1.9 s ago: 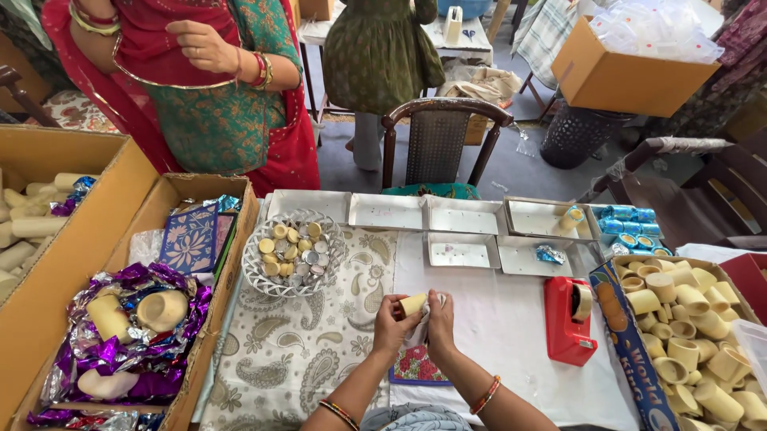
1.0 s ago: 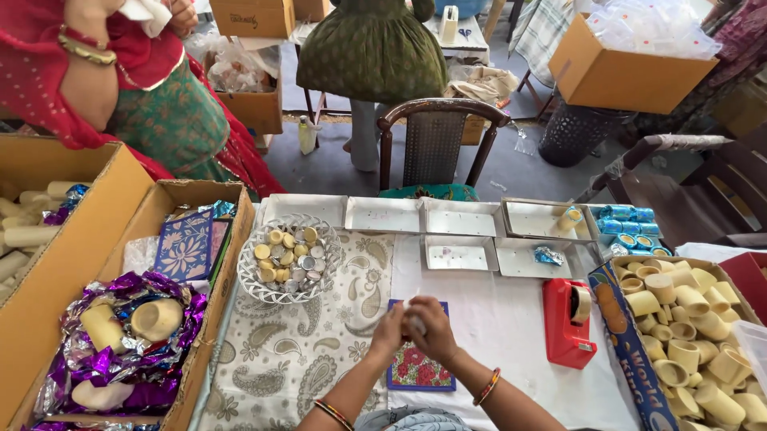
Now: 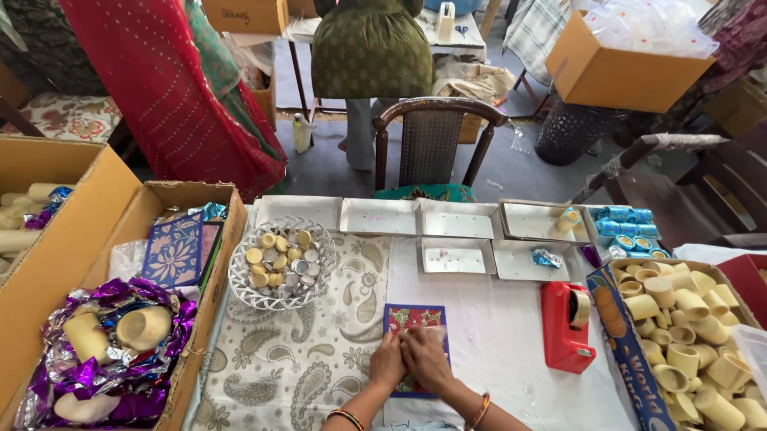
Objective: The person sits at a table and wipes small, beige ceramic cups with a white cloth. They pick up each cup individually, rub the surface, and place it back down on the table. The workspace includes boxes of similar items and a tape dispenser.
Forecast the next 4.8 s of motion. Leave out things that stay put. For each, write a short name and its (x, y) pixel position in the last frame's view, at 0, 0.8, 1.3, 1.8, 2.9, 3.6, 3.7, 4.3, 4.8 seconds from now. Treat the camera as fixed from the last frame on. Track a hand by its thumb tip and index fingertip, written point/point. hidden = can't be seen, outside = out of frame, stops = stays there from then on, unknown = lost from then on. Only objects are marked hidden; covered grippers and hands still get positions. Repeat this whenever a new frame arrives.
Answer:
small beige ceramic cup: (405, 326) (408, 325) (406, 328) (402, 334) (408, 346) (396, 350) (404, 341) (406, 338) (411, 343)
white wiping cloth: (417, 325) (418, 326) (414, 326) (408, 333) (415, 329) (395, 347) (411, 324) (412, 339) (419, 326)
left hand: (406, 348)/(403, 335) (398, 316)/(417, 328) (397, 314)/(411, 324) (397, 316)/(411, 329) (400, 325)/(415, 334) (396, 320)/(412, 330) (397, 321)/(410, 330) (406, 319)/(417, 326) (408, 322)/(420, 334)
right hand: (403, 347)/(401, 333) (409, 323)/(411, 313) (405, 322)/(408, 311) (398, 330)/(404, 322) (405, 320)/(415, 321) (381, 345)/(396, 341) (401, 313)/(411, 318) (402, 332)/(413, 328) (410, 315)/(423, 320)

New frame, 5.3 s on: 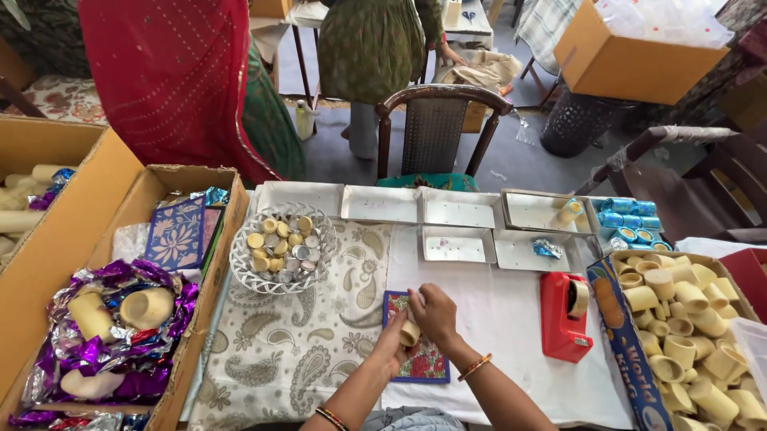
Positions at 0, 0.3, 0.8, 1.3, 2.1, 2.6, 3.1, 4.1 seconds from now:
small beige ceramic cup: (410, 332) (410, 330) (424, 334) (453, 333) (435, 322) (426, 320) (424, 326) (423, 316)
white wiping cloth: (416, 306) (420, 311) (437, 312) (465, 327) (452, 325) (432, 304) (431, 314) (427, 304)
left hand: (401, 310)/(409, 314) (404, 311)/(410, 316) (421, 309)/(428, 314) (455, 309)/(458, 317) (424, 300)/(434, 310) (411, 289)/(423, 294) (414, 297)/(427, 308) (410, 293)/(428, 301)
right hand: (409, 290)/(420, 300) (412, 298)/(422, 307) (437, 299)/(439, 302) (468, 295)/(467, 297) (448, 288)/(450, 294) (424, 296)/(434, 288) (425, 308)/(431, 301) (422, 291)/(425, 291)

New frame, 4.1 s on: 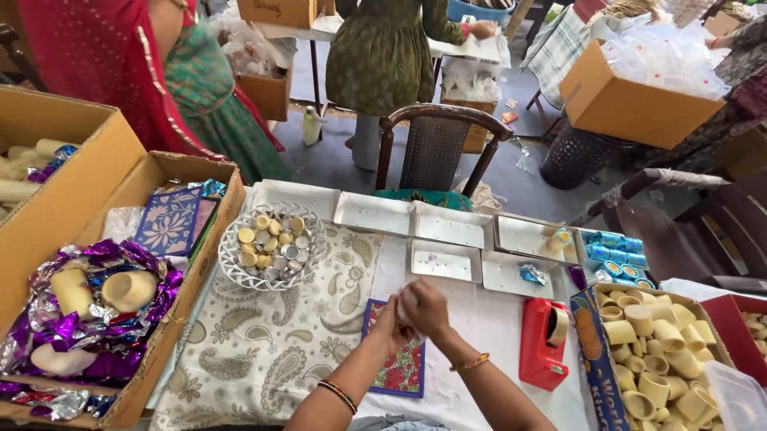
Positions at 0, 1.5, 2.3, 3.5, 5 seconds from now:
small beige ceramic cup: (404, 317) (413, 322) (410, 326) (408, 335) (410, 324)
white wiping cloth: (407, 304) (416, 309) (427, 320) (413, 325) (425, 320)
left hand: (394, 293)/(411, 303) (407, 297)/(422, 303) (402, 306)/(408, 308) (402, 310)/(416, 315) (403, 293)/(420, 303)
right hand: (404, 290)/(407, 291) (416, 291)/(419, 294) (423, 289)/(433, 283) (408, 317)/(412, 311) (427, 290)/(427, 286)

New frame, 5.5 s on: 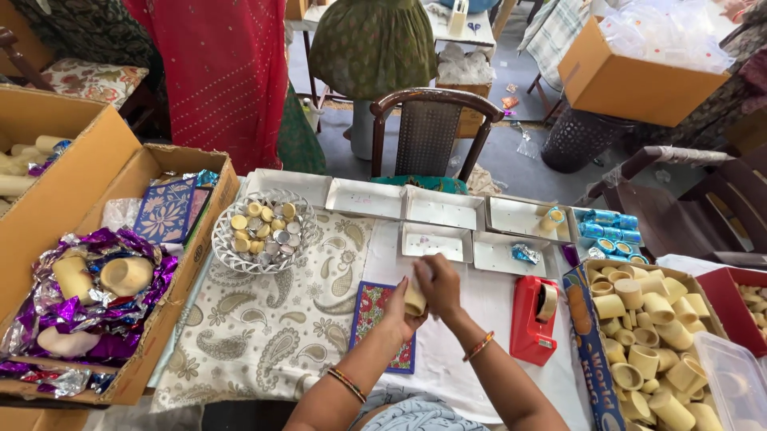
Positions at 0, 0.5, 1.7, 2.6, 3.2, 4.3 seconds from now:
white wiping cloth: (424, 280) (408, 292) (418, 289) (419, 291) hidden (417, 294)
right hand: (415, 264)/(422, 261) (400, 281)/(404, 276) (412, 268)/(413, 265) (412, 267)/(419, 255) (392, 290)/(391, 277) (406, 281)/(408, 269)

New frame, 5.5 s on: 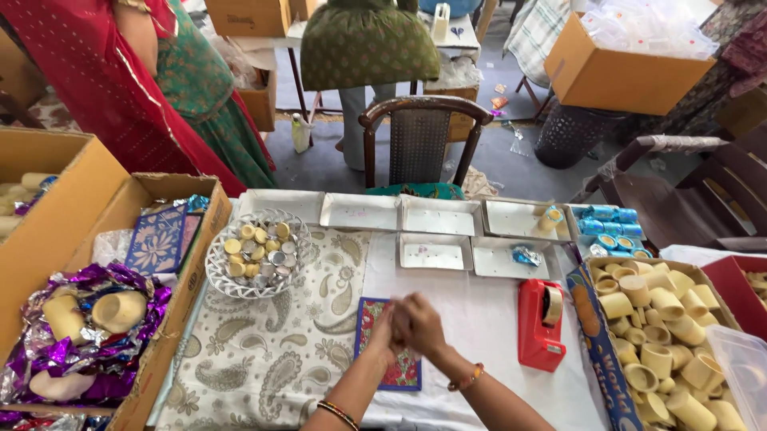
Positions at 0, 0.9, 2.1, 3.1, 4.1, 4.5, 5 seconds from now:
white wiping cloth: (403, 318) (399, 325) (412, 316) (414, 333) (406, 331) (396, 328) (402, 332)

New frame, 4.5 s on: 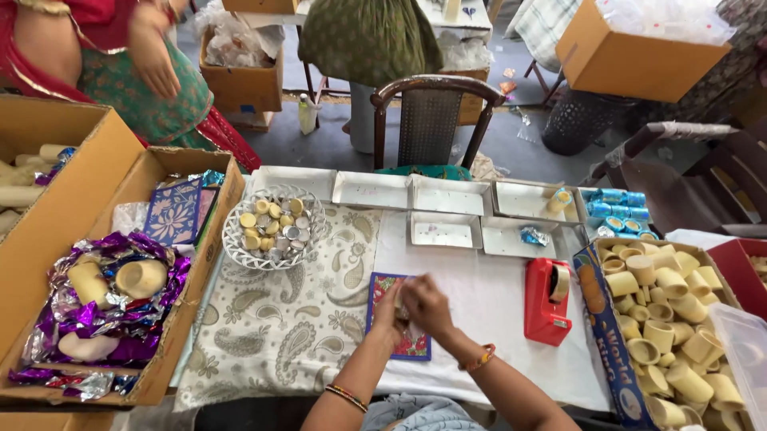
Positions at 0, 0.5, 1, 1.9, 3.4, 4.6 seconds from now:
small beige ceramic cup: (401, 308) (403, 300) (400, 303) (402, 299) (410, 290) (411, 287)
white wiping cloth: (409, 300) (413, 305) (411, 298) (411, 293) (423, 294) (428, 287)
right hand: (403, 291)/(405, 282) (409, 282)/(409, 268) (405, 276)/(404, 269) (407, 284)/(409, 272) (418, 273)/(416, 267) (432, 280)/(434, 269)

